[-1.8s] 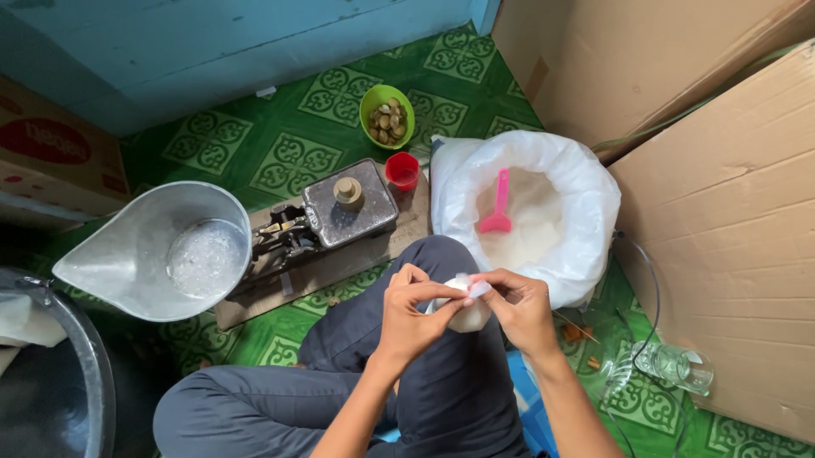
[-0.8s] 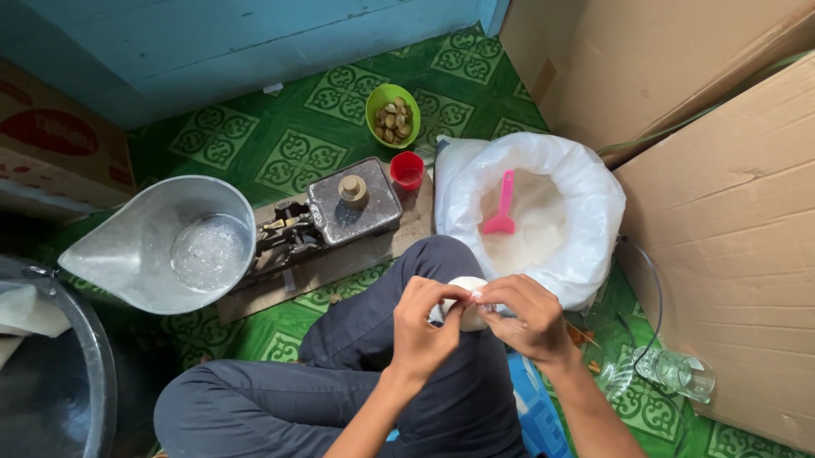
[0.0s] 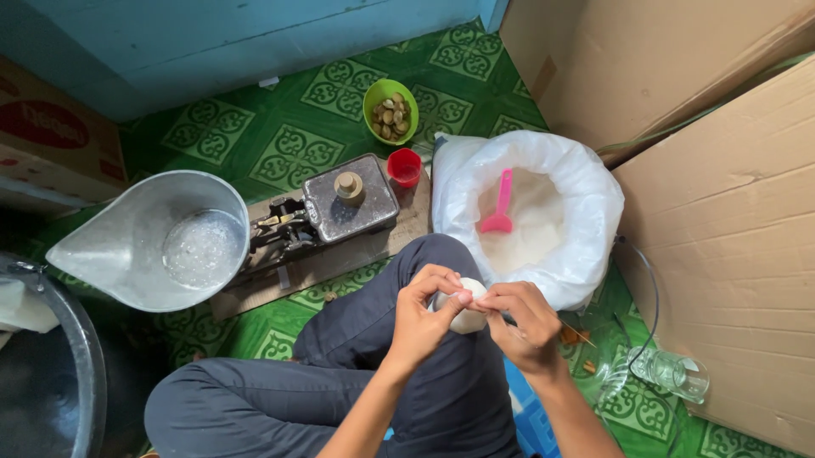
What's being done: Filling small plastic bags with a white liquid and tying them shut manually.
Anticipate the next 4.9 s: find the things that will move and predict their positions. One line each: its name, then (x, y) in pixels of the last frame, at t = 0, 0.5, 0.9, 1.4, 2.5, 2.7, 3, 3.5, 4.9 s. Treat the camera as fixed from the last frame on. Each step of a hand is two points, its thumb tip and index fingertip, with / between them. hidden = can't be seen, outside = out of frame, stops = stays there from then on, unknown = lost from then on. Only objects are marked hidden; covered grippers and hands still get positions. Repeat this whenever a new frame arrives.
small plastic bag with white filling: (465, 307) (473, 313) (475, 318) (475, 320) (475, 320) (478, 323) (482, 326) (480, 316) (483, 315)
left hand: (469, 298)/(464, 302) (472, 321)/(459, 284) (480, 319)/(481, 296) (458, 325)/(465, 316) (486, 307)/(473, 280) (490, 313)/(482, 286) (498, 311)/(491, 286) (479, 308)/(470, 260) (481, 309)/(481, 307)
right hand: (478, 300)/(483, 301) (500, 314)/(499, 301) (488, 324)/(493, 315) (501, 314)/(500, 314) (489, 303)/(486, 301) (487, 301)/(490, 296) (489, 310)/(482, 305) (493, 297)/(488, 306) (487, 313)/(495, 319)

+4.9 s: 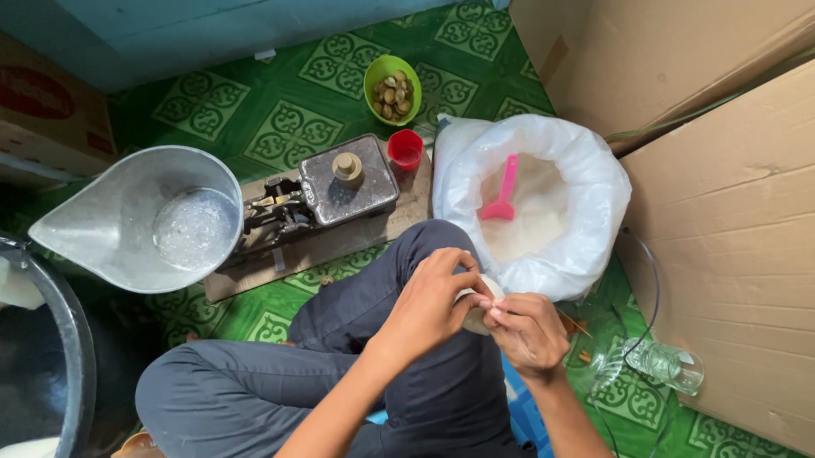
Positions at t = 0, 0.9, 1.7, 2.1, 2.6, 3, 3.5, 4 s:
small plastic bag with white filling: (483, 307) (478, 308) (478, 312) (478, 313) (446, 314) (431, 307) (316, 388) outside
left hand: (481, 301)/(481, 299) (463, 291)/(463, 281) (466, 306)/(467, 296) (464, 304)/(462, 296) (431, 325)/(421, 291) (376, 361)/(355, 296) (278, 410)/(311, 360) outside
right hand: (487, 304)/(495, 311) (505, 318)/(507, 320) (494, 315)/(499, 318) (500, 317)/(502, 309) (431, 326)/(456, 277) (432, 330)/(431, 294) unknown

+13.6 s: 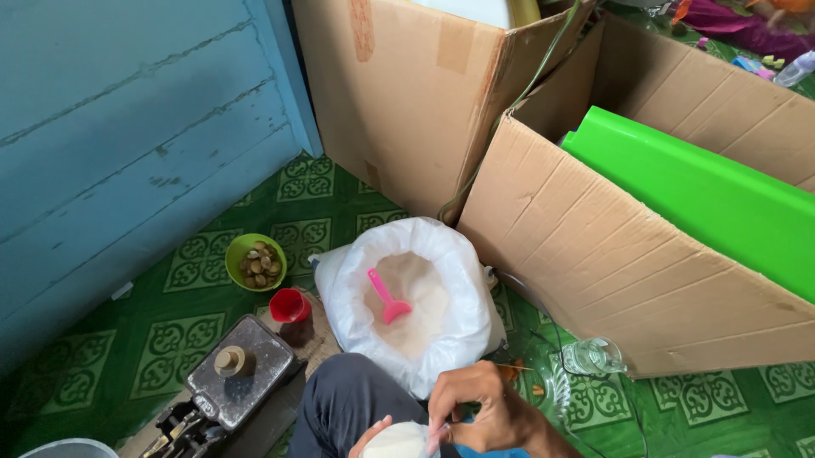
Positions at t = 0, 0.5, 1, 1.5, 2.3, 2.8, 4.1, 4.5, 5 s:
small plastic bag with white filling: (399, 443) (385, 440) (382, 437) (383, 437) (377, 439) (379, 440) (382, 449) outside outside
right hand: (434, 442)/(441, 432) (414, 440)/(426, 432) (409, 435)/(423, 430) (402, 441)/(416, 418) (398, 435)/(405, 427) (402, 427)/(411, 422) (417, 424)/(412, 422) (387, 448)/(392, 442) outside

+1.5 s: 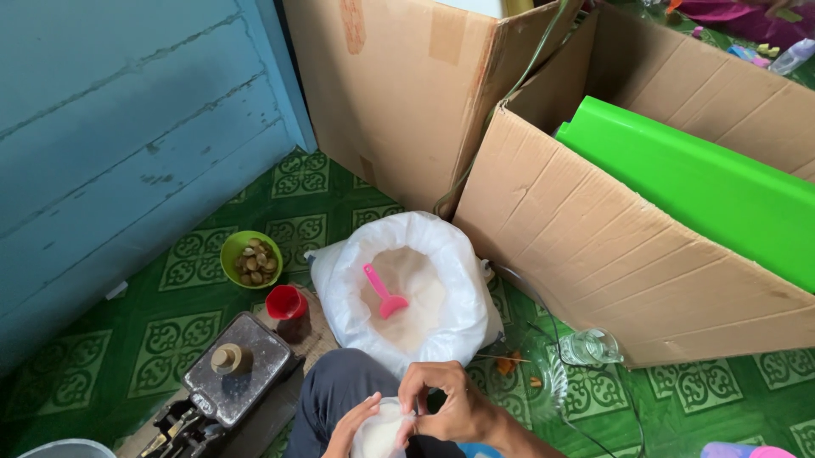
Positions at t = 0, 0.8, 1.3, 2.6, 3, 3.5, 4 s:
small plastic bag with white filling: (381, 431) (374, 433) (376, 434) (379, 442) outside outside outside
left hand: (373, 433)/(379, 410) (387, 435)/(373, 406) (359, 446)/(348, 426) outside/(360, 403) outside/(357, 453) outside outside
right hand: (399, 435)/(413, 412) (395, 429)/(402, 420) (399, 420)/(408, 416) (414, 417)/(409, 415) (384, 442)/(389, 435) outside outside

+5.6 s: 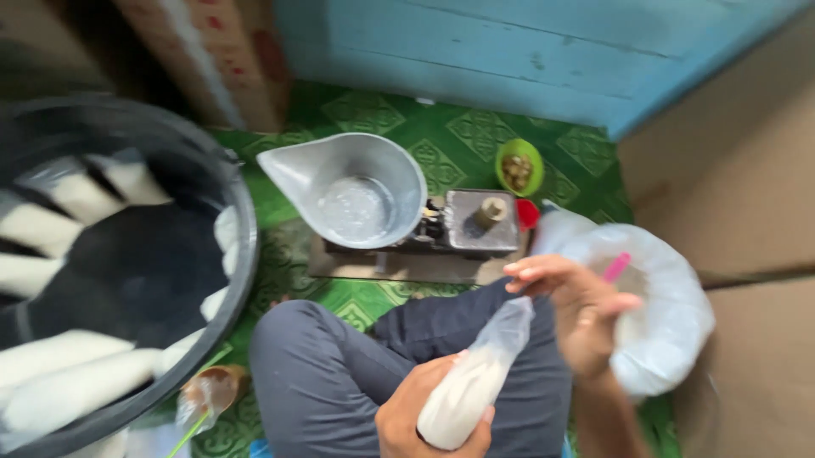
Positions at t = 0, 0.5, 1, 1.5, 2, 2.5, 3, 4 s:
small plastic bag with white filling: (467, 387) (401, 376) (401, 410) (321, 457) (327, 442) (351, 444) (377, 444) (242, 437)
left hand: (483, 415)/(465, 364) (424, 392)/(385, 355) outside/(309, 380) outside/(327, 423) outside/(329, 409) (395, 450)/(353, 405) outside/(377, 424) (241, 451)/(229, 450)

